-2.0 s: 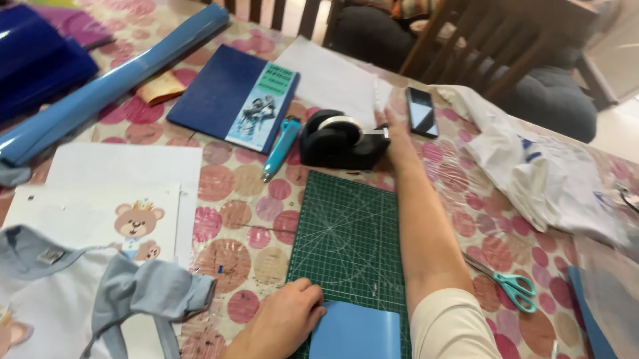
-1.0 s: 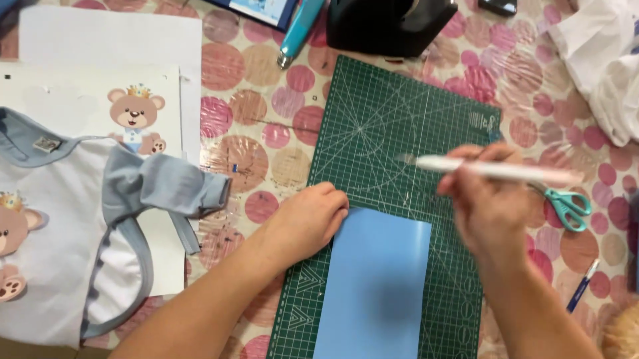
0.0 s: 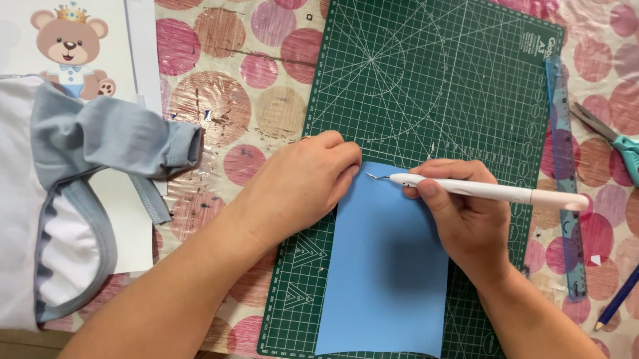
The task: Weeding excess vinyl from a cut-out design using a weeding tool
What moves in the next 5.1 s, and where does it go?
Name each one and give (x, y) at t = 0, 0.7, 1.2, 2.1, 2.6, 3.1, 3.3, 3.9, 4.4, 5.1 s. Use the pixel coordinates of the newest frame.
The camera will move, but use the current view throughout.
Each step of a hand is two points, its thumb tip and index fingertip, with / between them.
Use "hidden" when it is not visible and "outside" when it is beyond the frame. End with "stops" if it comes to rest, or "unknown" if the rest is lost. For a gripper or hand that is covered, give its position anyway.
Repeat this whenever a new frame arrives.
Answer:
white and pink weeding tool: (479, 189) (479, 188) (471, 190) (472, 188) (483, 188) (484, 190) (485, 191) (484, 194) (494, 197) (400, 281)
light blue vinyl sheet: (387, 262) (390, 261) (386, 259) (388, 263) (386, 259) (388, 260) (388, 260) (386, 257) (386, 255) (419, 281)
left hand: (358, 168)/(347, 173) (356, 165)/(347, 167) (353, 164)/(343, 167) (362, 166)/(354, 168) (356, 168)/(344, 171) (363, 173)/(360, 170) (366, 175)/(362, 173) (358, 180)/(357, 160) (356, 179)/(358, 159) (315, 273)/(332, 251)
right hand: (425, 183)/(429, 178) (421, 179)/(426, 176) (413, 182)/(419, 173) (412, 179)/(417, 174) (426, 174)/(431, 177) (422, 177)/(431, 177) (422, 176)/(430, 178) (423, 180)/(433, 179) (427, 180)/(436, 181) (381, 329)/(375, 270)

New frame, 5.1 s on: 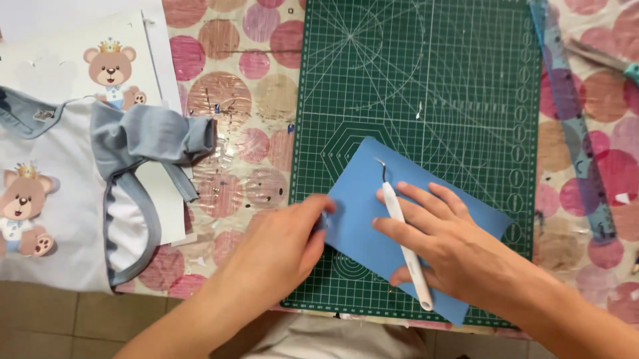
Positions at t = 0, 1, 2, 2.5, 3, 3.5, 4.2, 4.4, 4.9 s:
white and pink weeding tool: (404, 236) (419, 221) (414, 230) (414, 233) (410, 231) (410, 236) (419, 227) (429, 219) (412, 218)
light blue vinyl sheet: (417, 230) (405, 247) stops
left hand: (320, 231)/(335, 212) (306, 271)/(315, 257) (312, 270)/(315, 253) (312, 271)/(318, 255) (308, 273)/(315, 254) (331, 275)/(338, 254) (323, 277)/(333, 257) (328, 280)/(337, 262) (324, 282)/(337, 262)
right hand: (392, 284)/(378, 227) (363, 238)/(359, 234) (356, 240)/(352, 233) (355, 242)/(353, 234) (354, 245)/(348, 236) (353, 246)/(348, 242) (358, 241)/(356, 235) (371, 232)/(370, 229) (350, 239)/(353, 232)

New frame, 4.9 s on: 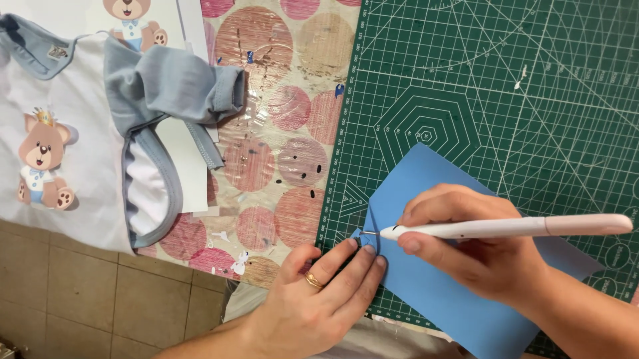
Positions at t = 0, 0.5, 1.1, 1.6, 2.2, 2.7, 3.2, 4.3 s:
white and pink weeding tool: (497, 228) (491, 227) (494, 215) (521, 202) (522, 198) (501, 197) (487, 226) (477, 223)
left hand: (364, 286)/(380, 262) (365, 277)/(378, 262) (366, 279)/(380, 261) (360, 278)/(364, 262) (379, 285)/(381, 269) (344, 266)/(355, 251) (342, 262)/(352, 249) (346, 266)/(355, 251)
right hand: (404, 240)/(409, 232) (403, 233)/(403, 234) (405, 228)/(409, 234) (423, 217)/(429, 226) (426, 217)/(434, 224) (415, 229)/(419, 219) (402, 246)/(410, 232) (396, 247)/(399, 236)

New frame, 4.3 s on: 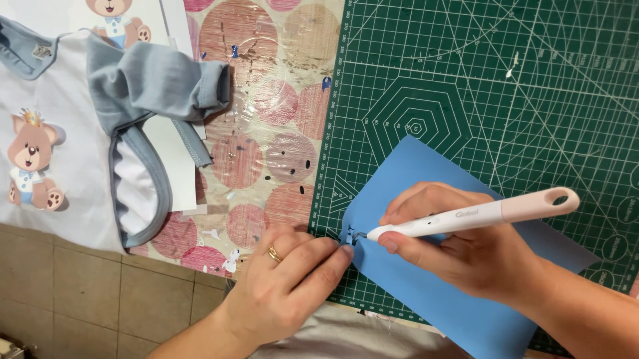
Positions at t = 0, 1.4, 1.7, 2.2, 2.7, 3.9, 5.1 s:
white and pink weeding tool: (467, 216) (479, 209) (479, 207) (479, 206) (479, 212) (474, 212) (459, 204)
left hand: (336, 263)/(345, 247) (348, 256)/(358, 238) (342, 261)/(353, 245) (348, 256)/(355, 251) (354, 265)/(359, 256) (344, 261)/(347, 253) (339, 260)/(346, 251)
right hand: (386, 243)/(389, 231) (394, 230)/(400, 219) (392, 229)/(400, 219) (393, 229)/(404, 225) (393, 232)/(405, 225) (388, 235)/(401, 229) (387, 237)/(393, 232)

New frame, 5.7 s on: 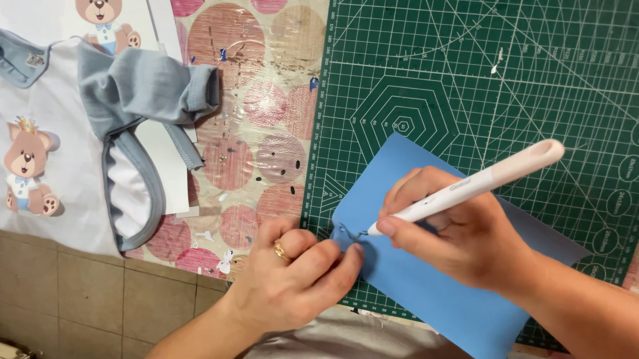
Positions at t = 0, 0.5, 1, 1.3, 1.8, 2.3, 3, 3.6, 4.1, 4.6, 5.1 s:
white and pink weeding tool: (460, 191) (460, 196) (461, 199) (460, 193) (503, 200) (507, 214) (400, 249) (408, 259) (413, 259) stops
left hand: (346, 257)/(356, 249) (327, 252)/(342, 242) (344, 245)/(360, 229) (339, 255)/(349, 235) (331, 255)/(339, 245) (343, 256)/(346, 250) (328, 264)/(340, 243) (332, 254)/(335, 252) (333, 249)/(335, 251) (333, 251)/(331, 249) (323, 253)/(336, 247)
right hand: (381, 226)/(392, 224) (379, 224)/(391, 224) (380, 227)/(392, 223) (382, 222)/(393, 221) (399, 220)/(404, 211) (402, 212)/(404, 200) (381, 235)/(367, 232) (385, 238)/(383, 247) (390, 238)/(389, 246) (391, 235)/(392, 247) (390, 235)/(387, 246)

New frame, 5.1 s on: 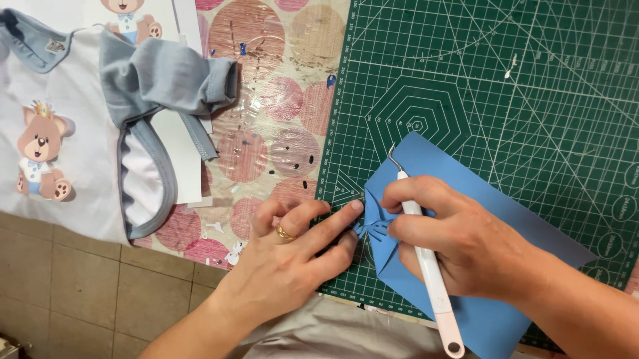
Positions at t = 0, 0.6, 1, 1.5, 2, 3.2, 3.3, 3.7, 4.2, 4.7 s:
white and pink weeding tool: (424, 254) (510, 268) (502, 225) (486, 227) (492, 232) (510, 213) (509, 211) (485, 211) (474, 226) (472, 222)
left hand: (334, 246)/(347, 241) (335, 252)/(348, 249) (335, 254)/(343, 254) (336, 261)/(340, 256) (335, 259)/(340, 256) (370, 275)/(342, 248) (361, 258)/(345, 249) (352, 252)/(339, 250) (354, 252)/(343, 256) (369, 262)/(341, 253)
right hand: (402, 231)/(398, 242) (409, 237)/(402, 229) (402, 234)/(403, 233) (391, 237)/(398, 234) (398, 237)/(402, 237) (403, 229)/(422, 229) (401, 226)/(410, 222) (396, 242)/(409, 238) (388, 247)/(415, 247) (388, 246)/(407, 246)

